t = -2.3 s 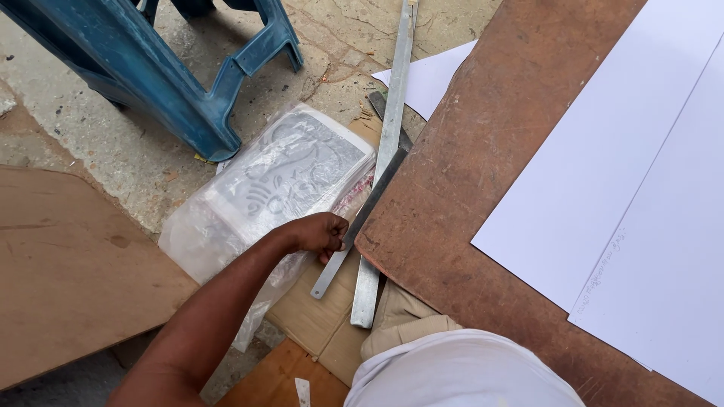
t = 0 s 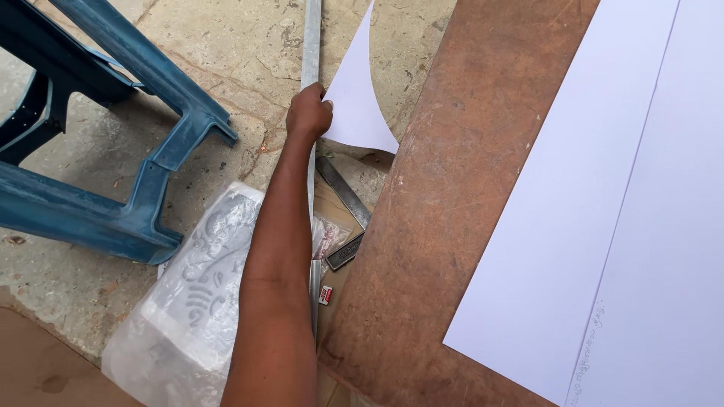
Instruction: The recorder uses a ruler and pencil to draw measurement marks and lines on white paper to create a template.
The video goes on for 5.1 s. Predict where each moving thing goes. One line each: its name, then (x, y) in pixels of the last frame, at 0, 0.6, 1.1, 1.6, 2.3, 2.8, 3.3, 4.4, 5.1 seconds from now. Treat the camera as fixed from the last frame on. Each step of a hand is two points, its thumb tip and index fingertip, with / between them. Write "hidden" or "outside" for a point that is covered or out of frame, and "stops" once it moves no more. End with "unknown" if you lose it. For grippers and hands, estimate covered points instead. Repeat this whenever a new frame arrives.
curved triangular paper cutout: (358, 104) (379, 75) (667, 278) outside outside (621, 370) (547, 315) (567, 321) (609, 304)
large white paper sheet with handwriting: (667, 249) (667, 249) (667, 249) (667, 249) (667, 249) (667, 249) (667, 249) (605, 175) (621, 176)
large plain white paper sheet: (560, 192) (560, 192) (560, 192) (560, 192) (560, 192) (560, 192) (560, 192) (560, 192) (558, 75)
left hand: (329, 107)/(324, 100) (337, 104)/(335, 74) (554, 273)/(555, 235) outside (576, 383)/(574, 330) (526, 332)/(528, 301) (459, 301)/(460, 273) (494, 296)/(495, 277) (541, 279)/(543, 262)

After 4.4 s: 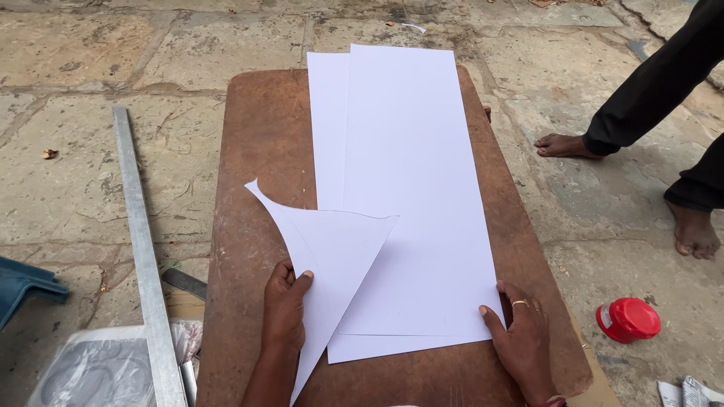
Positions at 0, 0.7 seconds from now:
curved triangular paper cutout: (330, 254) (353, 234)
large plain white paper sheet: (329, 153) (341, 133)
left hand: (309, 272)/(309, 261) (334, 247)/(335, 237)

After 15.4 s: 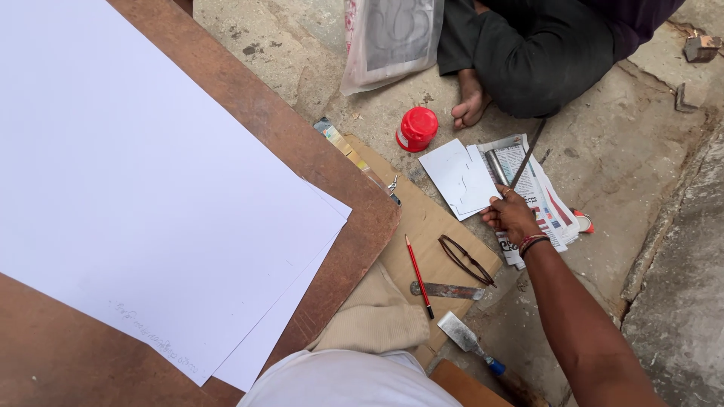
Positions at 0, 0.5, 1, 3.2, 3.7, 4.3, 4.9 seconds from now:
curved triangular paper cutout: hidden hidden hidden outside outside outside (181, 289)
red pencil: (419, 277) (419, 277) (401, 245) hidden (259, 291) (198, 357) (257, 275)
small white template cards: (459, 177) (447, 179) (430, 204) stops
right hand: (489, 198)/(488, 190) (483, 190)/(490, 175) (413, 269)/(404, 244) (293, 220)/(293, 207) (260, 298)/(259, 275) (201, 346)/(183, 319) (242, 266)/(241, 247)

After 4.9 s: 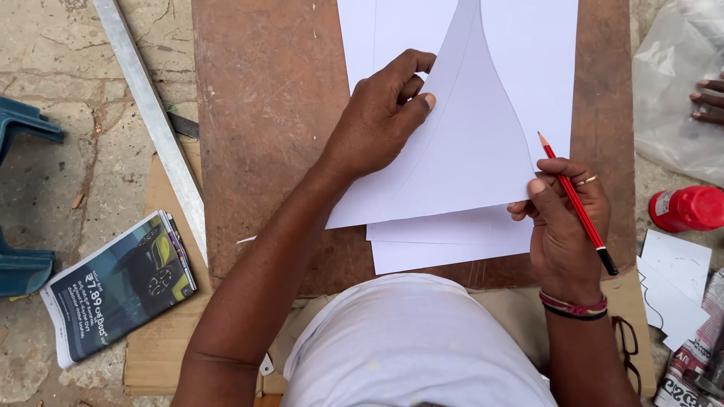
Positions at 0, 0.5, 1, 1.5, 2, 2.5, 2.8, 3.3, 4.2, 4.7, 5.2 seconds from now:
curved triangular paper cutout: (458, 153) (463, 168) (452, 162) (463, 148) stops
red pencil: (578, 205) (574, 228) (562, 249) (570, 203) (573, 203) (572, 205) (573, 205) (603, 211) (624, 196) (592, 189) (580, 184)
large plain white paper sheet: (358, 45) (358, 45) (441, 247) (435, 243) (442, 238) stops
left hand: (428, 98)/(435, 70) (400, 190)/(407, 154) (398, 183)/(404, 143) (404, 176)/(417, 144) (406, 169)/(418, 138) (407, 167)/(419, 134) (407, 167)/(418, 133) (408, 164)/(417, 129) (406, 163)/(419, 129) stops
right hand: (534, 181)/(544, 164) (537, 207)/(549, 193) (526, 248)/(555, 219) (540, 204)/(565, 177) (544, 201)/(568, 176) (540, 202)/(567, 179) (541, 203)/(568, 179) (586, 193)/(595, 175) (572, 182)/(569, 181) (544, 182)/(540, 182) (543, 177)/(541, 182)

